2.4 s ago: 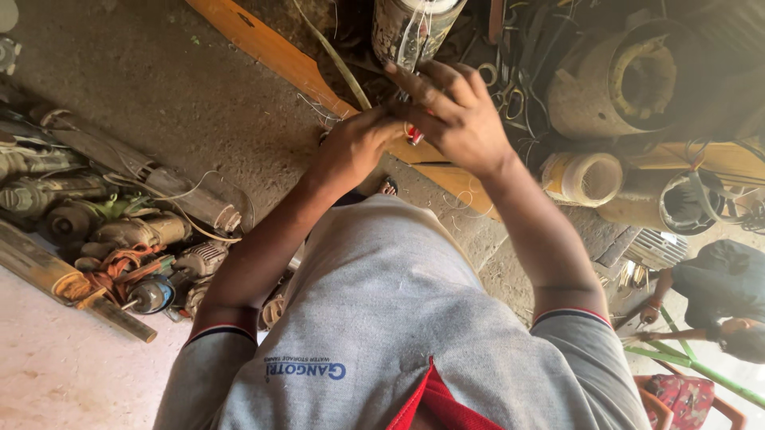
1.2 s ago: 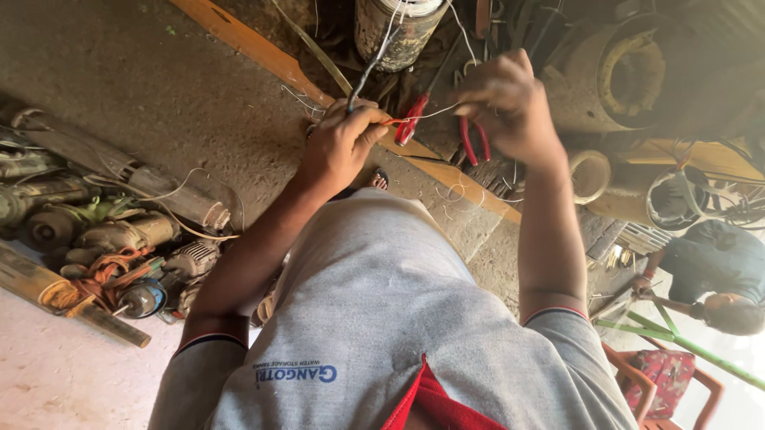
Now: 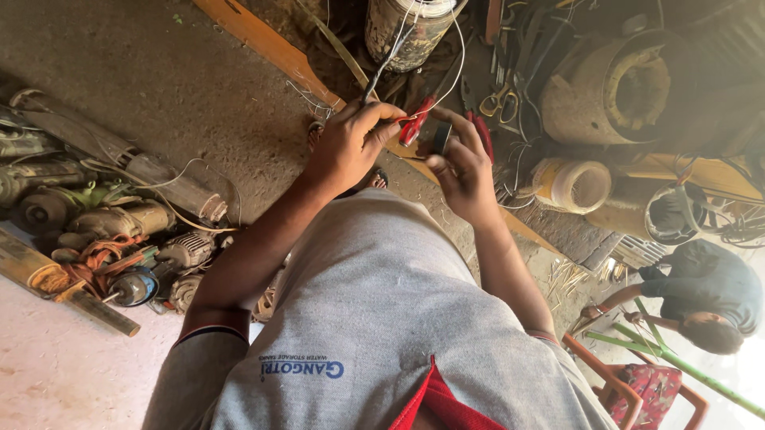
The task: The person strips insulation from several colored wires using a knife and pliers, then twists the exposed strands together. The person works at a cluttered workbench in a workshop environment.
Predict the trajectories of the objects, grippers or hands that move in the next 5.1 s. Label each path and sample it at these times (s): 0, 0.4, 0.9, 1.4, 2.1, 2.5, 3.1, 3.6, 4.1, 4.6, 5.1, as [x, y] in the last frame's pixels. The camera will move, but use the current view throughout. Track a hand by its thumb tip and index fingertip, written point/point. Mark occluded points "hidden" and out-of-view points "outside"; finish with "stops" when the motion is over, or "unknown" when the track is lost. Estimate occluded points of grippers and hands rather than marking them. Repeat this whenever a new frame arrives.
multicore cable with spliced white leads: [368, 94] [374, 98] [376, 96] [370, 91] [365, 86] [369, 80] [380, 85] [372, 79] [366, 73] [369, 91] [383, 91]
black electrical tape roll: [441, 139] [420, 138] [421, 143] [426, 133] [416, 153] [414, 138] [413, 135] [420, 91] [414, 81] [428, 149] [420, 108]
left hand: [400, 127]/[397, 114] [408, 135]/[409, 119] [406, 135]/[401, 117] [399, 127]/[400, 102] [391, 108]/[394, 101] [396, 110]/[394, 98] [400, 118]/[403, 105] [403, 113]/[393, 108] [403, 102]/[391, 106] [404, 129]/[404, 120] [407, 134]/[398, 127]
right hand: [426, 160]/[423, 148] [416, 160]/[419, 145] [404, 162]/[428, 121] [412, 140]/[427, 135] [413, 162]/[415, 146] [404, 152]/[418, 146] [403, 160]/[418, 153] [429, 124]/[442, 96] [442, 128]/[457, 99] [443, 149]/[460, 142] [426, 139]/[436, 139]

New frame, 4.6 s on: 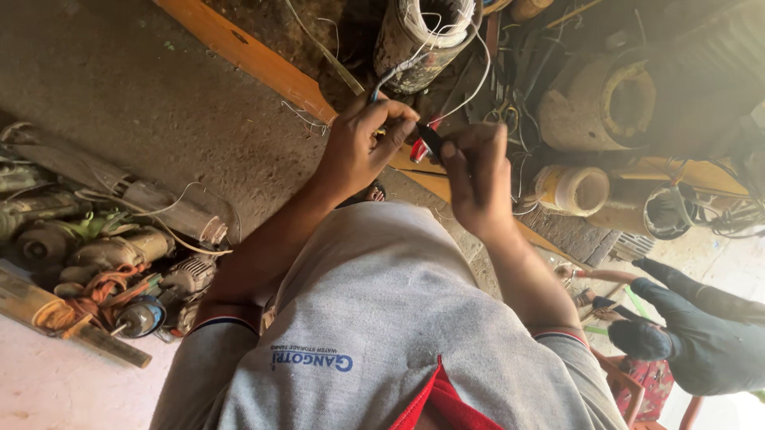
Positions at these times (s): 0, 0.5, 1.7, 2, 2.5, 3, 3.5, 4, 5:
multicore cable with spliced white leads: [374, 92] [388, 91] [381, 86] [396, 81] [387, 99] [392, 98] [392, 76] [376, 107] [376, 98]
black electrical tape roll: [433, 142] [422, 104] [426, 103] [420, 129] [416, 149] [444, 118] [468, 92] stops
left hand: [410, 125]/[408, 117] [414, 128]/[403, 124] [413, 125]/[406, 129] [414, 121]/[407, 104] [417, 128]/[415, 125] [408, 119]/[422, 121] [414, 115]/[421, 76] [397, 139]/[393, 134] [411, 140]/[408, 139]
right hand: [448, 140]/[464, 131] [430, 132]/[441, 130] [449, 134]/[465, 106] [420, 138]/[431, 130] [422, 157]/[424, 144] [449, 109]/[452, 89] [421, 128]/[417, 112] [498, 65]/[497, 65] [467, 130]/[470, 119]

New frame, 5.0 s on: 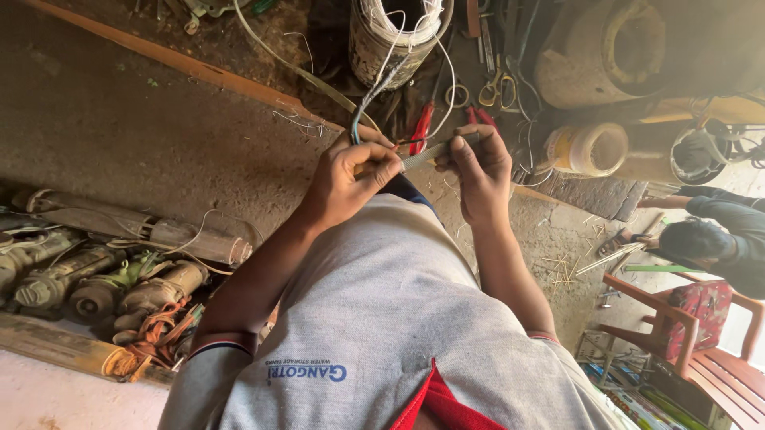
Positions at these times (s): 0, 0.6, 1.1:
grey strip of rubber tape: [424, 155] [401, 165] [400, 168]
right hand: [457, 140]/[459, 128] [405, 174]/[407, 159] [407, 176]/[408, 161]

